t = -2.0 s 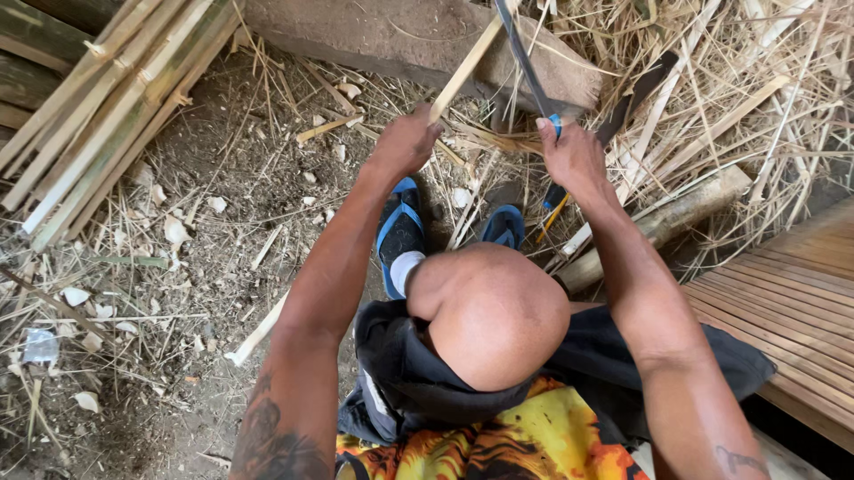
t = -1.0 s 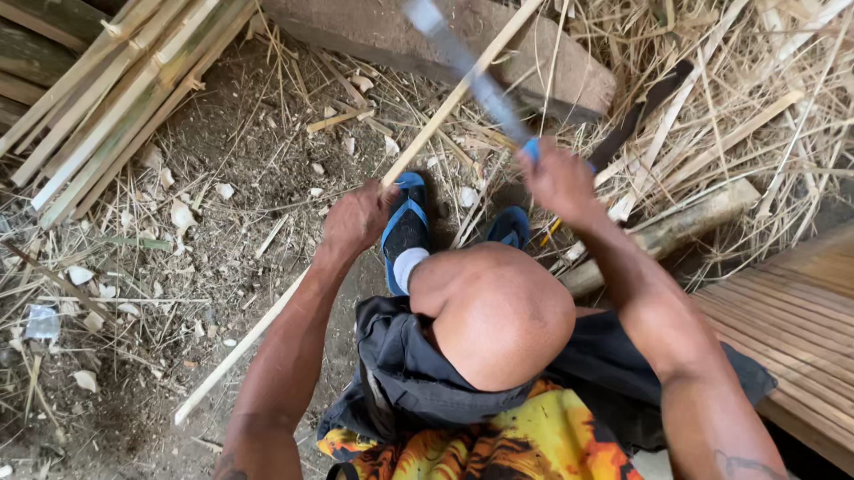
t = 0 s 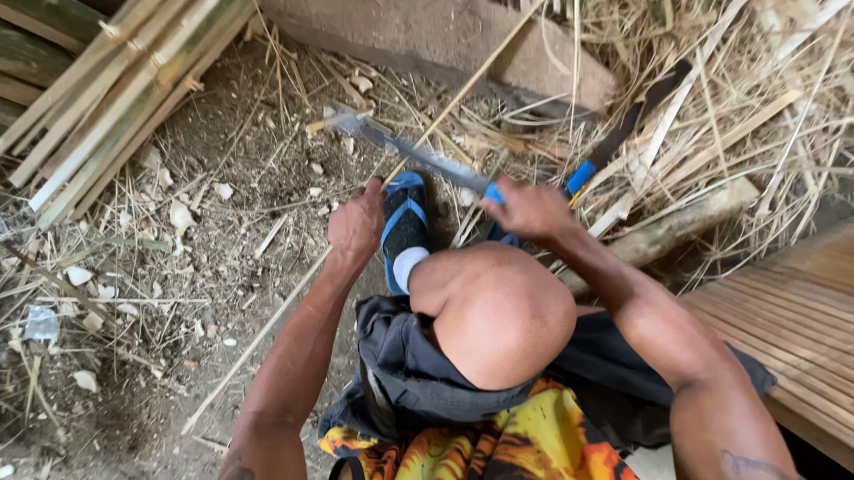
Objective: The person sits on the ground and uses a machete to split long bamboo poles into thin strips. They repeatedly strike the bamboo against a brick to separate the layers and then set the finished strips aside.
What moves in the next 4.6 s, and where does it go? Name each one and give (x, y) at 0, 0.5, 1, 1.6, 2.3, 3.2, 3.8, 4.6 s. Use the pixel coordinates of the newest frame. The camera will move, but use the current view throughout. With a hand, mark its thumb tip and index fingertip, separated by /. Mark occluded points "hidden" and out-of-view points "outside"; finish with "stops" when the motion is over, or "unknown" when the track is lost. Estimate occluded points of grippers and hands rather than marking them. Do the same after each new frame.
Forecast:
machete with blue handle: (444, 165) (555, 81) (561, 72) (471, 132) (490, 111) (608, 67) (453, 183) (442, 187)
long bamboo strip: (366, 209) (356, 214) (361, 199) (359, 239) (358, 239) (346, 240) (366, 232) (352, 232)
left hand: (381, 192)/(375, 193) (367, 205)/(360, 200) (467, 86)/(463, 65) (401, 195)/(388, 201) (411, 188)/(402, 193) (379, 210)/(369, 203) (404, 196)/(393, 194) (409, 186)/(394, 197)
right hand: (487, 203)/(511, 195) (555, 128)/(572, 139) (561, 125)/(578, 136) (510, 181)/(528, 175) (516, 162)/(538, 162) (604, 113)/(626, 120) (506, 194)/(531, 183) (491, 220)/(514, 204)

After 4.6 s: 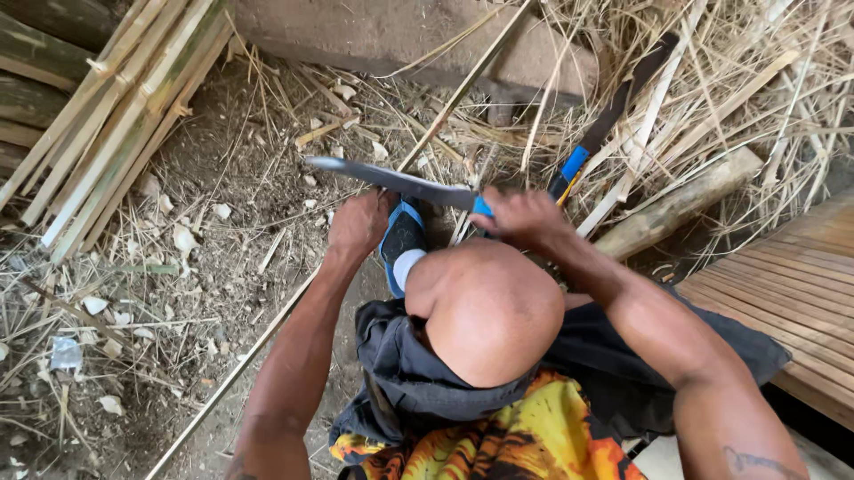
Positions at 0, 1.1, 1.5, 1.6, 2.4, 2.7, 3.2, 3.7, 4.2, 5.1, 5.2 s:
machete with blue handle: (424, 189) (546, 68) (477, 103) (445, 141) (461, 115) (605, 34) (467, 107) (448, 169) (423, 187) (512, 78) (552, 56)
long bamboo strip: (339, 243) (343, 249) (333, 251) (326, 255) (332, 255) (319, 257) (336, 256) (333, 250) (338, 255) stops
left hand: (391, 192)/(378, 204) (396, 191)/(387, 207) (409, 160)/(410, 164) (399, 166)/(396, 173) (369, 204)/(362, 206) (343, 233)/(333, 239) (381, 203)/(378, 204) (371, 209)/(363, 216) (373, 205)/(370, 208) (357, 225)/(350, 226) (365, 230)/(353, 227)
right hand: (476, 218)/(499, 200) (564, 111)/(584, 118) (511, 151)/(531, 156) (488, 182)/(511, 178) (507, 156)/(533, 152) (600, 71)/(615, 85) (496, 151)/(524, 149) (515, 179)/(539, 168) (475, 215)/(494, 191) (531, 130)/(551, 138) (559, 107)/(582, 111)

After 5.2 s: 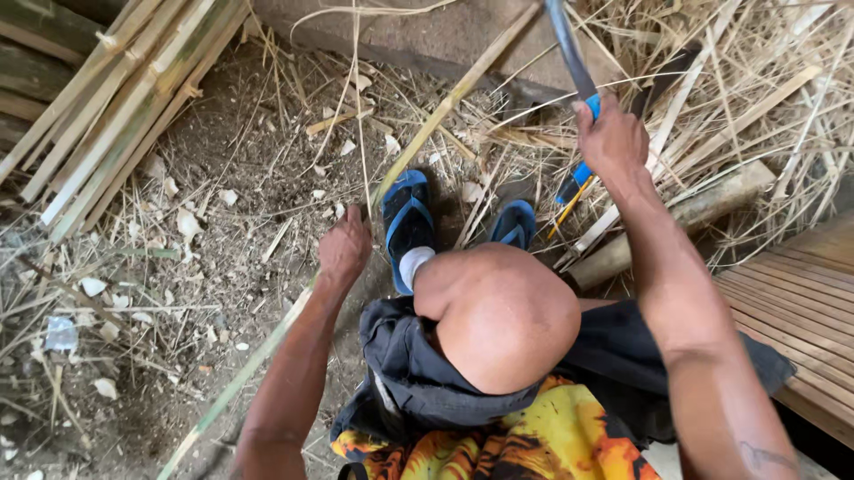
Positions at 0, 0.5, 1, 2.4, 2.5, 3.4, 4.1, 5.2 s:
machete with blue handle: (571, 56) (508, 85) (463, 135) (517, 70) (449, 142) (552, 47) (474, 115) (656, 35)
long bamboo strip: (339, 251) (336, 230) (354, 239) (337, 243) (333, 244) (341, 236) (335, 233) (342, 239)
left hand: (368, 221)/(357, 218) (447, 109)/(439, 86) (392, 189)/(386, 193) (379, 199)/(368, 207) (379, 196)/(369, 207) (374, 201)/(368, 200) (420, 133)/(415, 128) (379, 200)/(375, 204)
right hand: (574, 109)/(596, 114) (529, 144)/(545, 153) (501, 176)/(523, 170) (529, 131)/(550, 134) (486, 181)/(508, 169) (567, 94)/(593, 100) (520, 151)/(542, 135) (644, 80)/(657, 90)

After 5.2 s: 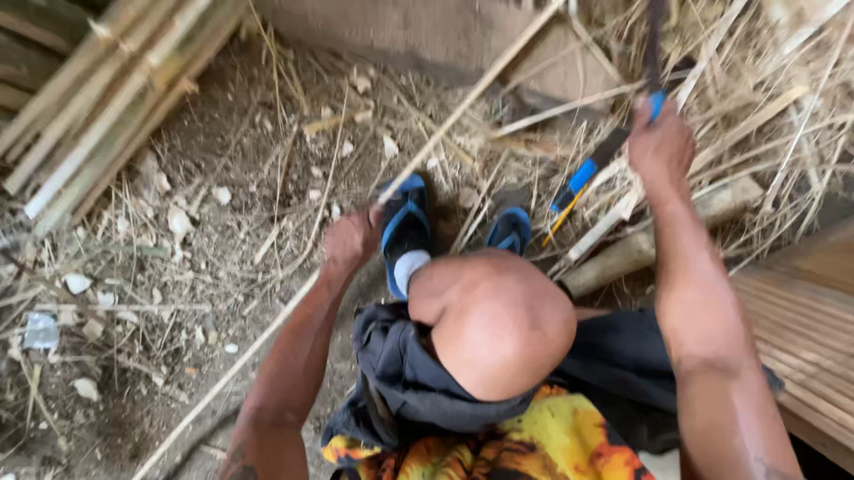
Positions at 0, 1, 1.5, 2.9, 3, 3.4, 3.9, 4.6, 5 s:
machete with blue handle: (655, 53) (459, 174) (447, 182) (532, 89) (478, 133) (566, 79) (505, 98) (591, 58) (568, 79)
left hand: (379, 207)/(375, 212) (387, 197)/(380, 196) (390, 196)/(388, 189) (453, 121)/(440, 125) (448, 128)/(434, 137) (390, 181)/(377, 184) (448, 138)/(436, 153) (376, 207)/(371, 207) (382, 194)/(377, 197)
right hand: (643, 96)/(656, 106) (499, 209)/(528, 194) (490, 213)/(510, 187) (544, 147)/(560, 157) (511, 176)/(538, 174) (575, 129)/(599, 129) (529, 160)/(548, 169) (588, 114)/(611, 114) (567, 146)/(582, 146)

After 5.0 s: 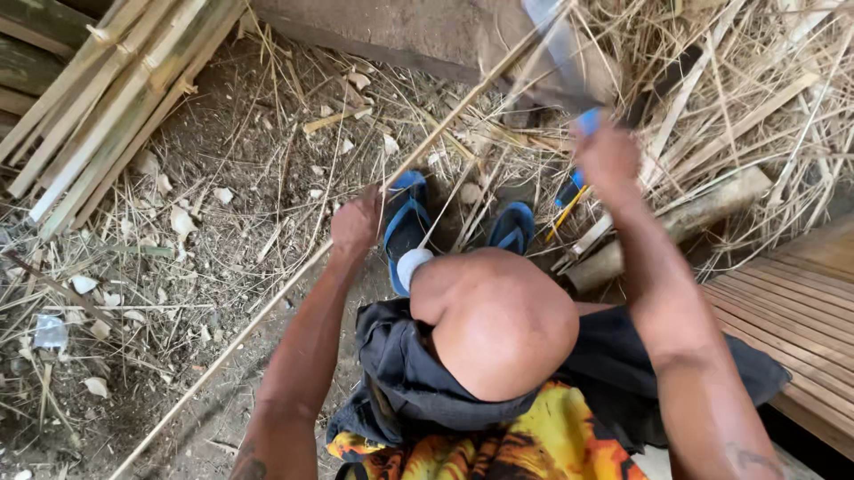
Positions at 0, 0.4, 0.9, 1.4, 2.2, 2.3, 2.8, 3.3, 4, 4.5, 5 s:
machete with blue handle: (567, 67) (484, 110) (441, 161) (440, 160) (427, 169) (466, 129) (495, 102) (540, 65) (442, 181) (430, 176) (576, 56)
left hand: (380, 191)/(375, 194) (387, 194)/(386, 184) (385, 191)/(379, 190) (396, 187)/(382, 179) (379, 182)/(373, 184) (369, 189)/(363, 190) (407, 170)/(388, 142) (409, 178)/(390, 172) (400, 187)/(390, 184) (389, 180)/(385, 186) (393, 179)/(393, 189)
right hand: (567, 137)/(583, 135) (523, 174)/(545, 163) (486, 207)/(502, 188) (485, 204)/(507, 187) (476, 212)/(492, 190) (505, 184)/(522, 152) (521, 158)/(543, 151) (557, 124)/(580, 123) (495, 222)/(520, 211) (475, 220)/(485, 194) (588, 114)/(610, 122)

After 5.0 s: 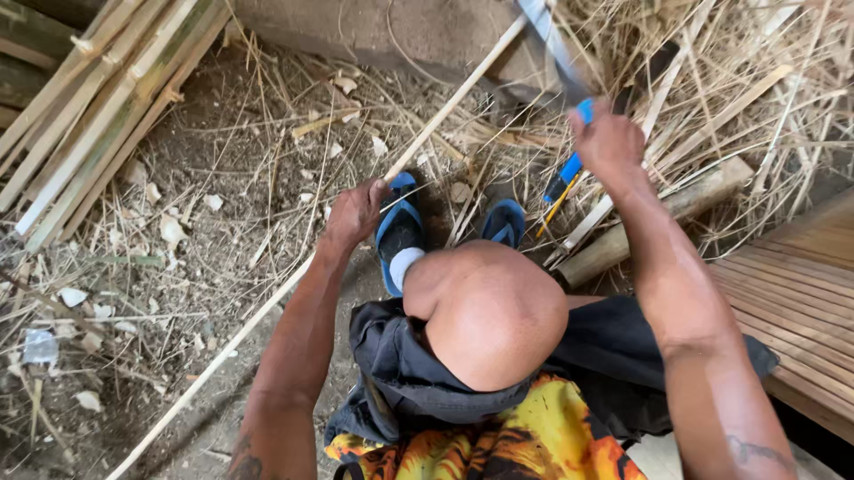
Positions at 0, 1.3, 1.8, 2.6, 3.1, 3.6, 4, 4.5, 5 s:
machete with blue handle: (560, 57) (450, 181) (436, 182) (613, 55) (457, 154) (450, 158) (571, 71) (515, 59) (452, 58)
long bamboo strip: (323, 247) (337, 246) (335, 243) (350, 240) (339, 230) (323, 232) (309, 227) (288, 263) (220, 357)
left hand: (383, 182)/(384, 193) (394, 190)/(388, 200) (404, 176)/(394, 183) (392, 194)/(390, 179) (378, 189)/(373, 188) (386, 173)/(377, 172) (354, 188)/(343, 176) (380, 162)/(360, 137) (351, 200)/(334, 178)
right hand: (574, 114)/(596, 121) (498, 212)/(518, 194) (486, 210)/(507, 200) (611, 96)/(627, 109) (502, 192)/(523, 178) (496, 187)/(510, 168) (562, 117)/(548, 128) (517, 135)/(535, 130) (486, 134)/(503, 115)

